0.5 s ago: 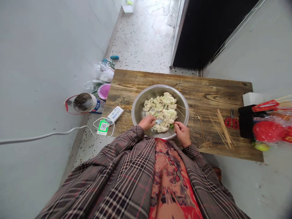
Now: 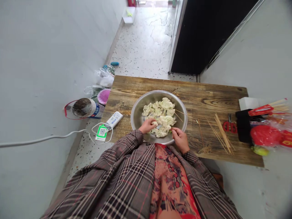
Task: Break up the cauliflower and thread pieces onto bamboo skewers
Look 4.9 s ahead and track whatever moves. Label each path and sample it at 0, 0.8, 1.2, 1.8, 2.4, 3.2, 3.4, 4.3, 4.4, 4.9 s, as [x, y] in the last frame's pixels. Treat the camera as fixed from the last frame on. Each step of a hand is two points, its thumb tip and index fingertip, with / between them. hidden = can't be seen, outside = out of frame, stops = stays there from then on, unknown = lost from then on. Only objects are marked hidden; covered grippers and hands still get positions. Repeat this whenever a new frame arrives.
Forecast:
bamboo skewer loaded with cauliflower: [167, 122] [161, 126] [162, 125] [162, 126] [163, 126] [164, 124] [164, 123] [162, 121] [161, 121] [159, 116]
small cauliflower floret: [155, 123] [153, 113] [155, 112] [156, 112] [157, 113] [161, 116] [162, 114] [160, 112] [161, 113] [157, 112]
left hand: [157, 127]/[157, 123] [154, 111]/[153, 112] [156, 118]/[154, 110] [156, 117]/[154, 115] [157, 117]/[154, 117] [160, 120]/[159, 120] [160, 117]/[159, 118] [160, 114]/[158, 116] [159, 115]/[157, 117] [155, 109]/[157, 110]
right hand: [172, 130]/[170, 129] [168, 133]/[165, 133] [170, 133]/[167, 133] [170, 134]/[167, 133] [171, 134]/[168, 133] [172, 133]/[169, 131] [171, 131]/[168, 130] [169, 131]/[166, 129] [169, 131]/[165, 129] [166, 126]/[163, 125]

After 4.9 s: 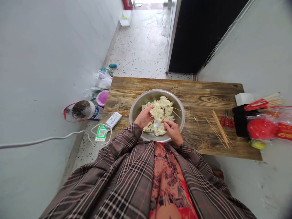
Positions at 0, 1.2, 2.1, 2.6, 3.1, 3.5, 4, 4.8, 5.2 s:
bamboo skewer loaded with cauliflower: [157, 114] [161, 103] stops
small cauliflower floret: [155, 110] [158, 98] stops
bamboo skewer with a pale tip: [198, 130] [198, 130] [199, 125] [195, 129] [193, 129] [193, 134] stops
thin bamboo skewer: hidden hidden hidden hidden hidden [208, 121] [185, 113] [156, 125] [155, 125]
left hand: [153, 107]/[155, 109] [142, 113]/[146, 115] [145, 115]/[147, 116] [143, 115]/[145, 116] [148, 122]/[147, 120] [148, 129]/[147, 127] [148, 119]/[147, 119] [151, 118]/[150, 114] [150, 117]/[148, 114]
right hand: [165, 123]/[162, 123] [164, 109]/[162, 107] [196, 123]/[196, 121] [197, 131]/[197, 131] [196, 131]/[195, 132] [206, 128]/[207, 125] [185, 121]/[184, 113] [161, 134]/[157, 128] [161, 134]/[157, 129]

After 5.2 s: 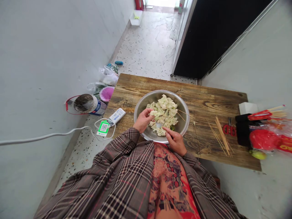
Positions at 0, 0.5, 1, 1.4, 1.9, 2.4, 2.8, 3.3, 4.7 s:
thin bamboo skewer: [161, 125] [161, 125] [161, 125] [162, 124] [162, 124] [162, 124] [162, 124] [165, 123] [163, 132]
pale green cauliflower floret: [155, 114] [155, 114] [156, 113] [156, 113] [157, 113] [157, 114] [158, 114] [162, 119] [162, 128]
left hand: [156, 116]/[154, 113] [157, 116]/[155, 114] [157, 115]/[155, 113] [159, 115]/[156, 113] [158, 118]/[157, 112] [159, 117]/[156, 115] [158, 117]/[155, 117] [162, 122]/[161, 116] [162, 125]/[160, 128]
right hand: [166, 133]/[162, 128] [167, 133]/[162, 128] [168, 133]/[163, 128] [168, 133]/[163, 127] [168, 133]/[163, 127] [168, 131]/[163, 127] [167, 130]/[163, 127] [166, 124]/[163, 125] [164, 133]/[161, 135]

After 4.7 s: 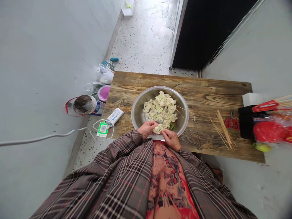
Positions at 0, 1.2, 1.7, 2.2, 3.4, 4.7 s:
thin bamboo skewer: [161, 131] [171, 125] [169, 124] [164, 128] stops
pale green cauliflower floret: [159, 128] [168, 123] [168, 123] [163, 126] stops
left hand: [159, 125]/[158, 127] [165, 131]/[164, 132] [154, 113]/[156, 114] [156, 118]/[156, 110] [156, 116]/[154, 114] [156, 116]/[154, 116]
right hand: [162, 133]/[159, 134] [173, 126]/[170, 128] [172, 126]/[169, 128] [166, 130]/[164, 132] stops

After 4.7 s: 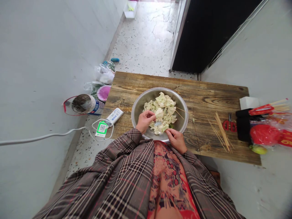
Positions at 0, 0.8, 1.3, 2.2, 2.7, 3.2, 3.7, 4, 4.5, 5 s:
thin bamboo skewer: [164, 129] [166, 128] [166, 126] [163, 126] [163, 125] [171, 123] [168, 124] [165, 125] stops
pale green cauliflower floret: [163, 128] [165, 127] [164, 127] [161, 124] [161, 124] [168, 122] [166, 124] [163, 125] stops
white cauliflower floret: [159, 113] [164, 115] [167, 120] [162, 117] [163, 118] [172, 117] [169, 118] [165, 120] stops
left hand: [157, 117]/[155, 116] [161, 121]/[161, 122] [162, 123]/[162, 126] [161, 117]/[163, 120] [162, 118]/[165, 119] [151, 122]/[151, 121] [151, 116]/[152, 112] [152, 114]/[152, 109] [151, 112]/[153, 111] [153, 117]/[154, 109]
right hand: [167, 131]/[164, 133] [169, 132]/[166, 132] [168, 129]/[165, 129] [165, 129]/[162, 128] [165, 127]/[162, 126] [174, 125]/[171, 125] [171, 127]/[168, 126] [168, 128]/[165, 128] [168, 130]/[165, 129] [168, 131]/[165, 129]

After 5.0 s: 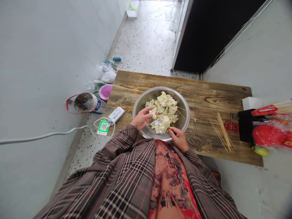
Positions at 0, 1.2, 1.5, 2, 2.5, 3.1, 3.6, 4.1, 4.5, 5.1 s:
left hand: [154, 116]/[155, 108] [156, 113]/[153, 110] [156, 113]/[152, 111] [157, 114]/[152, 112] [158, 115]/[154, 113] [157, 116]/[153, 113] [160, 119]/[156, 116] [158, 113]/[158, 113] [157, 113]/[157, 115] [159, 116]/[156, 120]
right hand: [169, 130]/[166, 128] [169, 130]/[167, 128] [169, 130]/[166, 128] [169, 129]/[166, 128] [168, 129]/[165, 127] [167, 129]/[163, 129] [166, 127]/[163, 127] [165, 126]/[162, 125] [166, 127]/[163, 126] [165, 128]/[162, 128]

